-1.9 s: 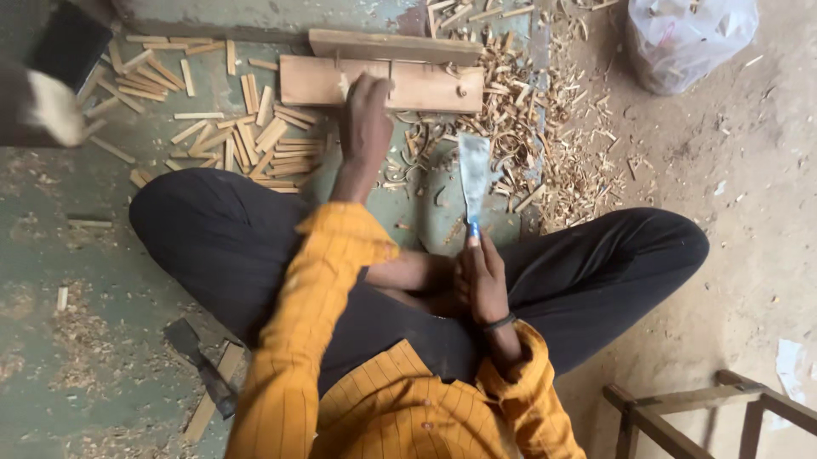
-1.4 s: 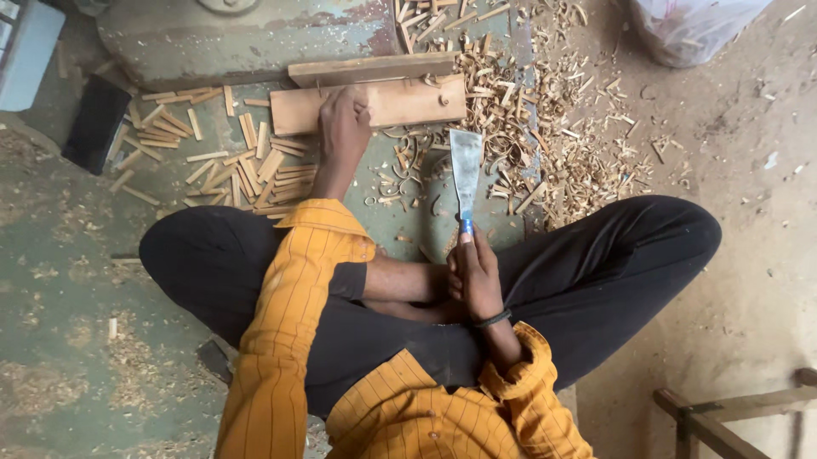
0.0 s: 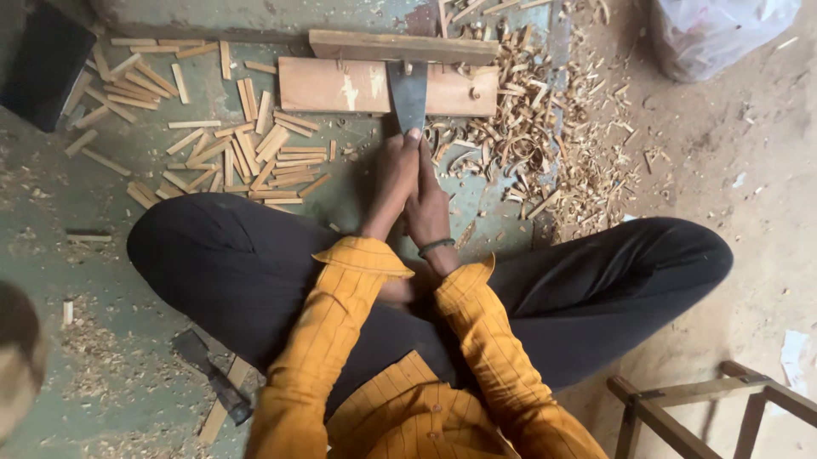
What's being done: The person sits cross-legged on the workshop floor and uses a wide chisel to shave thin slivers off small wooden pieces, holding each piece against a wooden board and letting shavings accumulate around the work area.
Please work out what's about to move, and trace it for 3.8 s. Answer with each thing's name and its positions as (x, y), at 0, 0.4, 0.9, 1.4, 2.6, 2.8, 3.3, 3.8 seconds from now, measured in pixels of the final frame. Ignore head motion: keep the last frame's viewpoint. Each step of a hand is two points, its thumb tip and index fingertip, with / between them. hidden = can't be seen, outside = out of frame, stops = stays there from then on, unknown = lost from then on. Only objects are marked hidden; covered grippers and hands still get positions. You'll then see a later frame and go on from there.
wide chisel with blue collar: (411, 125) (468, 213) (518, 203) (518, 201) (509, 202) (513, 197) (513, 199) (467, 186)
small thin wooden strip: hidden (401, 75) (433, 53) hidden hidden hidden hidden hidden
small thin wooden strip: hidden hidden hidden hidden (359, 67) (388, 71) (392, 74) (396, 76)
left hand: (415, 132)/(419, 153) (399, 102)/(387, 98) (424, 68)/(421, 59) (236, 53)/(234, 51) (362, 72)/(360, 54) (387, 82)/(372, 60) (432, 102)/(428, 106) (390, 86)/(381, 88)
right hand: (408, 180)/(426, 141) (476, 251)/(465, 233) (515, 244)/(504, 217) (516, 243)/(503, 218) (509, 241)/(494, 220) (511, 241)/(497, 219) (510, 241)/(498, 219) (463, 229)/(464, 204)

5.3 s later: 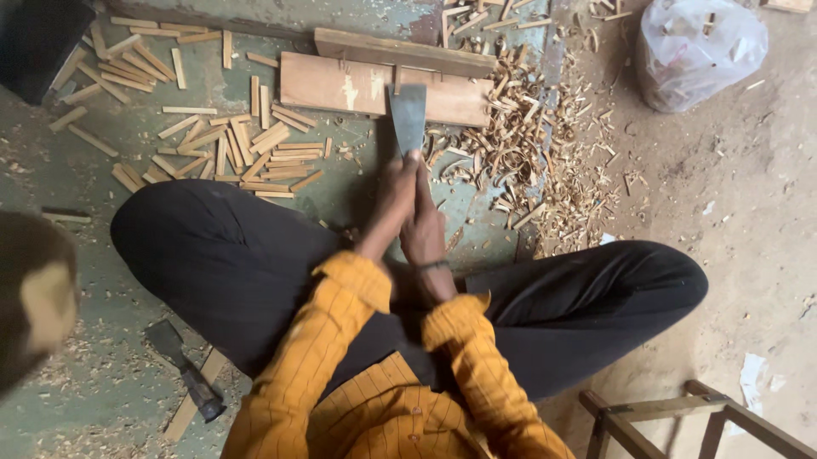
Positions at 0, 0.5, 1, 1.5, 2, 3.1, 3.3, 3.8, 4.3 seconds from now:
wide chisel with blue collar: (411, 147) (448, 192) (462, 207) (456, 206) (414, 169) (451, 182) (480, 217) (475, 202) (470, 205)
small thin wooden strip: (396, 83) (396, 83) (366, 72) (391, 80) (395, 83) (395, 83) (397, 80) (388, 80) (382, 85)
left hand: (414, 150)/(419, 172) (397, 124)/(395, 121) (365, 78)/(364, 71) (393, 88)/(391, 81) (408, 173)/(420, 185) (391, 118)/(389, 128) (392, 89)/(385, 80) (380, 95)/(383, 65) (367, 87)/(360, 83)
right hand: (405, 198)/(424, 159) (453, 229)/(453, 202) (458, 246)/(465, 218) (448, 246)/(459, 216) (414, 217)/(430, 180) (451, 216)/(440, 206) (468, 252)/(470, 228) (461, 242)/(457, 228) (459, 244)/(457, 224)

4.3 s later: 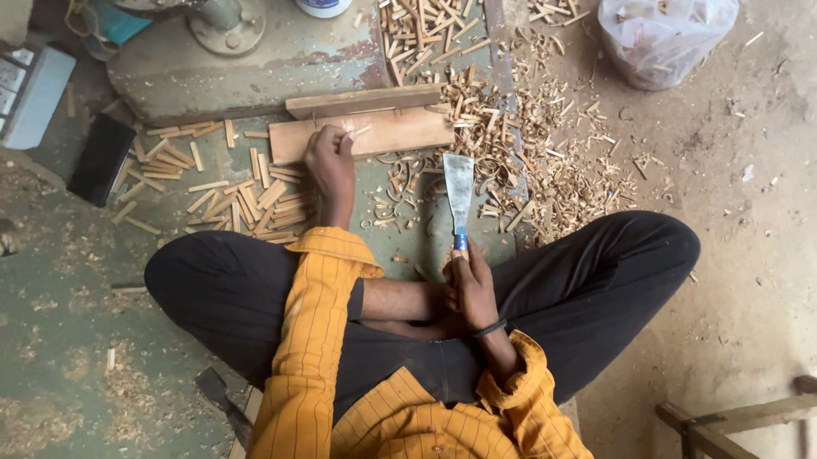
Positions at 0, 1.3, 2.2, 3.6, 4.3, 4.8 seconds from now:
wide chisel with blue collar: (460, 217) (395, 194) (460, 227) (487, 202) (481, 200) (470, 202)
small thin wooden strip: (357, 131) (376, 127) (378, 125) hidden hidden hidden
left hand: (349, 136)/(343, 135) (399, 197)/(415, 208) (382, 140)/(368, 136) (202, 135)/(195, 131) (209, 133)/(200, 126) (346, 127)/(341, 119)
right hand: (456, 255)/(453, 238) (401, 238)/(410, 201) (461, 259)/(459, 237) (482, 242)/(482, 223) (477, 237)/(472, 229) (471, 238)/(465, 223)

